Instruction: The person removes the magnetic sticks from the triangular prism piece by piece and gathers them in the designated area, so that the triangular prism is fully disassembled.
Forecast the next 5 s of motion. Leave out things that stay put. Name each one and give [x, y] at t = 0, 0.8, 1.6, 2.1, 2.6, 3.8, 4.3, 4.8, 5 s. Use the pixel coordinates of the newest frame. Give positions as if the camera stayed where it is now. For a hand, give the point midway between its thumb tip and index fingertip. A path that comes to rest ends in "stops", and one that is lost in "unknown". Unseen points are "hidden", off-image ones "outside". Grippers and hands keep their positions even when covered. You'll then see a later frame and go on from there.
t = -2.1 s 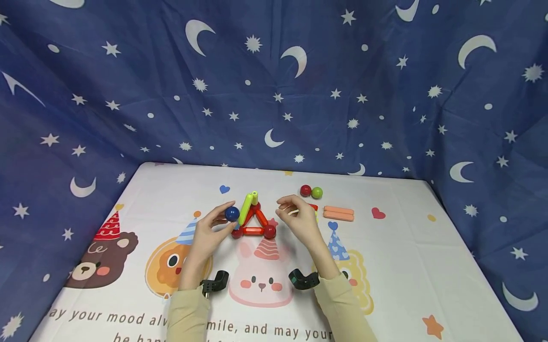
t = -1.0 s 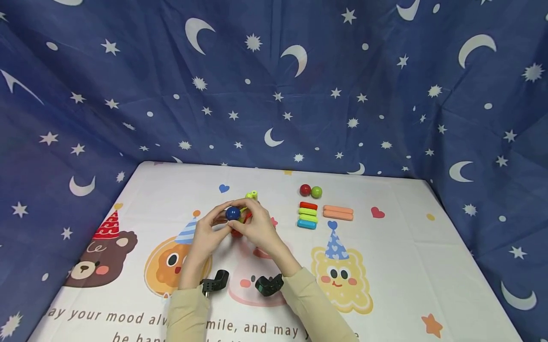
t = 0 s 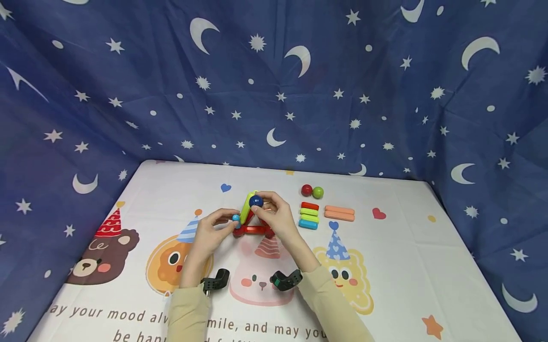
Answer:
dark blue magnetic ball: [256, 202] [305, 203] [331, 195] [329, 196] [328, 196] hidden [328, 197] stops
right hand: [254, 202] [303, 202] [329, 193] [329, 194] [329, 193] [320, 188] [265, 207] [234, 220] [232, 220]

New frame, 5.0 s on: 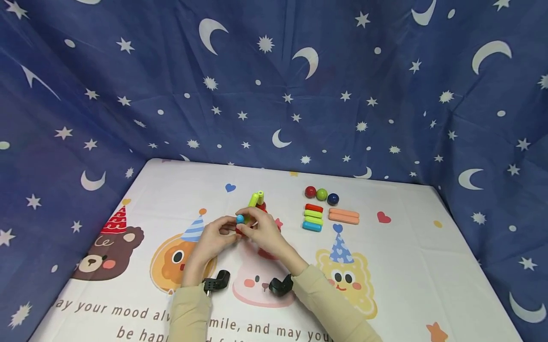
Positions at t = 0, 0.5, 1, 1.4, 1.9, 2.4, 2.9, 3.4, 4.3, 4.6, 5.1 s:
short blue magnetic stick: [241, 219] [242, 223] [249, 226] [273, 223] [293, 225] [313, 232] stops
right hand: [236, 220] [239, 224] [248, 222] [272, 219] [293, 227] [312, 234] [313, 235] [316, 233] [286, 214] [266, 211] [250, 209]

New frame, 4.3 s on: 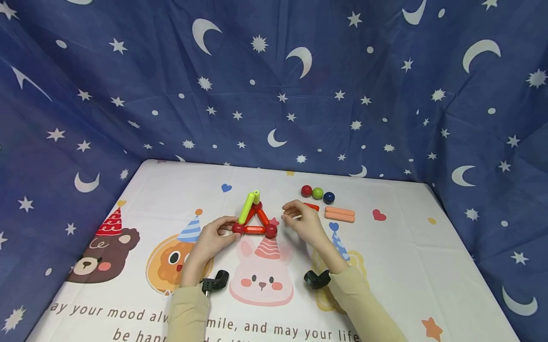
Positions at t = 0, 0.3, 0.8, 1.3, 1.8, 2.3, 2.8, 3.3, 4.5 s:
long lime green magnetic stick: [246, 209] [246, 209] [246, 208] [244, 211] [244, 212] [248, 206] [271, 202] [308, 209] [338, 223]
right hand: [282, 213] [262, 210] [246, 209] [242, 210] [242, 212] [246, 207] [269, 199] [305, 205] [340, 225]

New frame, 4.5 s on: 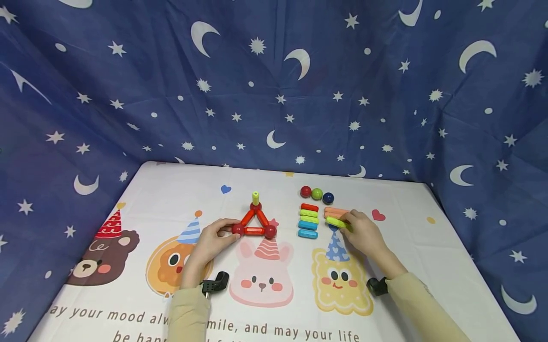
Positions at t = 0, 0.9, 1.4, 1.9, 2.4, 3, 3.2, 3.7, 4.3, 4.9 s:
right hand: [339, 225] [348, 223] [340, 215] [322, 204] [290, 198] [255, 196] [251, 196] [253, 195] [255, 194] [261, 191]

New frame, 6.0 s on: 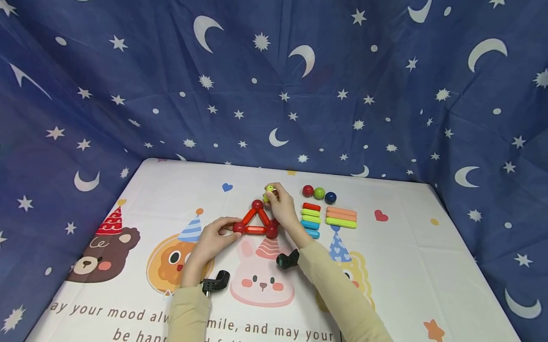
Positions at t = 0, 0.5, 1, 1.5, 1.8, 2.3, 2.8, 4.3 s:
short lime green magnetic stick: [268, 194] [283, 196] [302, 212] [311, 231] [314, 240] stops
left hand: [241, 227] [241, 227] [241, 227] [241, 227] [241, 227] [241, 227] [241, 226] [252, 229]
right hand: [265, 190] [279, 194] [299, 214] [309, 233] [313, 242] [316, 242] [315, 242] [266, 230]

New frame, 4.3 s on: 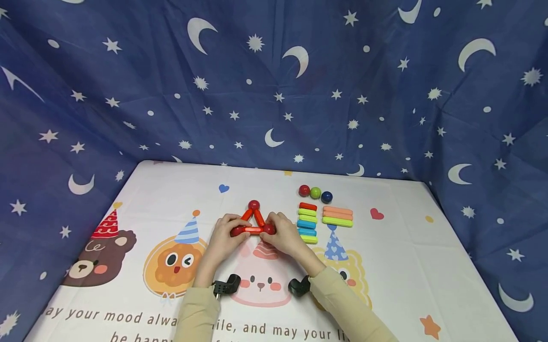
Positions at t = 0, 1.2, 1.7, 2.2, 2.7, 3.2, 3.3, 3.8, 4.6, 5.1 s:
red magnetic ball: [270, 229] [274, 228] [288, 228] [319, 219] [341, 200] stops
right hand: [263, 230] [266, 229] [281, 227] [313, 218] [337, 198] [335, 197] [334, 197] [337, 198] [340, 186] [307, 192]

